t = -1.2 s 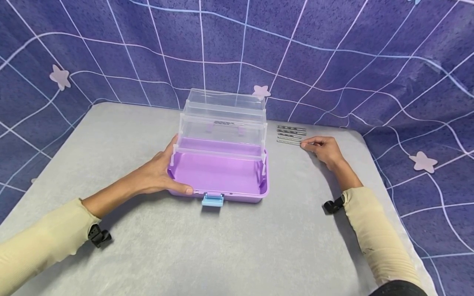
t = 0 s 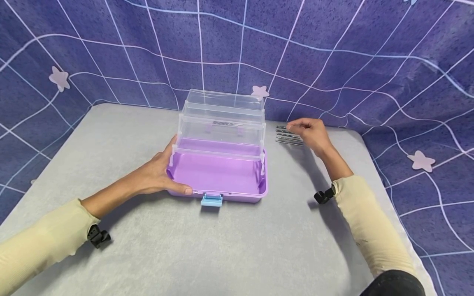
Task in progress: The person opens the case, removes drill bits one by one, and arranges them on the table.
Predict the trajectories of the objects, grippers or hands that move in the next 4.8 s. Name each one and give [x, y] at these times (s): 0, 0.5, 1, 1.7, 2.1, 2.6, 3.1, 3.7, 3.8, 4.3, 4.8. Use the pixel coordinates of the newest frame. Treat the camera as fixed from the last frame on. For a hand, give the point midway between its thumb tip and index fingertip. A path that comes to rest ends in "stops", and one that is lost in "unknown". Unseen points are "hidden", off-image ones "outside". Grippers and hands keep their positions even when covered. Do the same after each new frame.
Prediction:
thin silver drill bit: hidden hidden hidden [233, 122] [234, 121] [236, 116] [244, 110] [260, 110] [263, 111] [280, 114] [289, 126]
right hand: [282, 126] [269, 117] [255, 112] [244, 119] [244, 120] [245, 117] [253, 114] [271, 114] [274, 115] [291, 118] [297, 129]

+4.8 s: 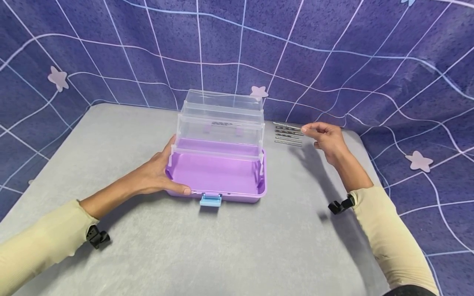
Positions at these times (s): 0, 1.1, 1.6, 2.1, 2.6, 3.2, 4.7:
thin silver drill bit: [288, 126] [288, 147] stops
right hand: [296, 129] [296, 147] [295, 148] [296, 147] [294, 140] [276, 124] [237, 118]

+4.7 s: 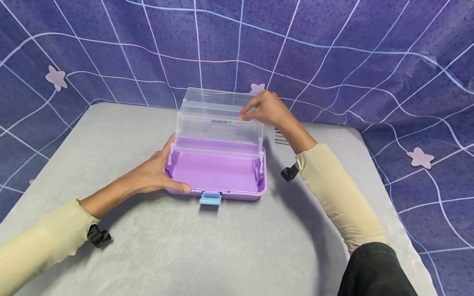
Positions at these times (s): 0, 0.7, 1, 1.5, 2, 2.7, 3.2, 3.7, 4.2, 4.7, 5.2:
dark twist drill bit: [225, 120] [229, 117] [233, 112] [238, 107] [248, 109] [266, 117] [286, 125] [289, 140] [287, 148] stops
right hand: [236, 116] [239, 117] [243, 112] [248, 109] [258, 113] [277, 119] [294, 126] [300, 143] [295, 148] stops

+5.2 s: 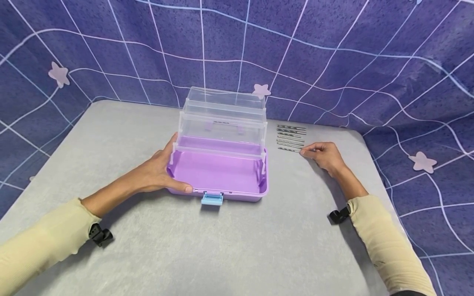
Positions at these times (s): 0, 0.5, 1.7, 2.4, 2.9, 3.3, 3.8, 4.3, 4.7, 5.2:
short dark twist drill bit: [224, 123] [224, 123] [224, 123] [224, 123] [226, 122] [226, 121] [231, 115] [239, 114] [253, 121] [274, 126]
right hand: [297, 152] [291, 138] [244, 110] [234, 115] [234, 117] [234, 117] [237, 116] [246, 116] [261, 123] [281, 130]

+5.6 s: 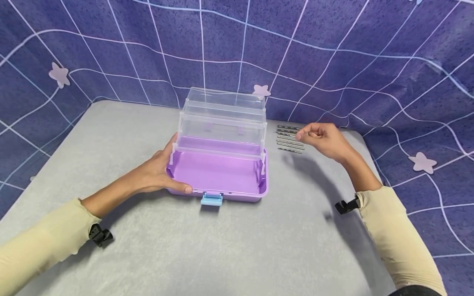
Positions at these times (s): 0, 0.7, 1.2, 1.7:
short dark twist drill bit: [287, 135] [289, 154] stops
right hand: [292, 137] [295, 156] stops

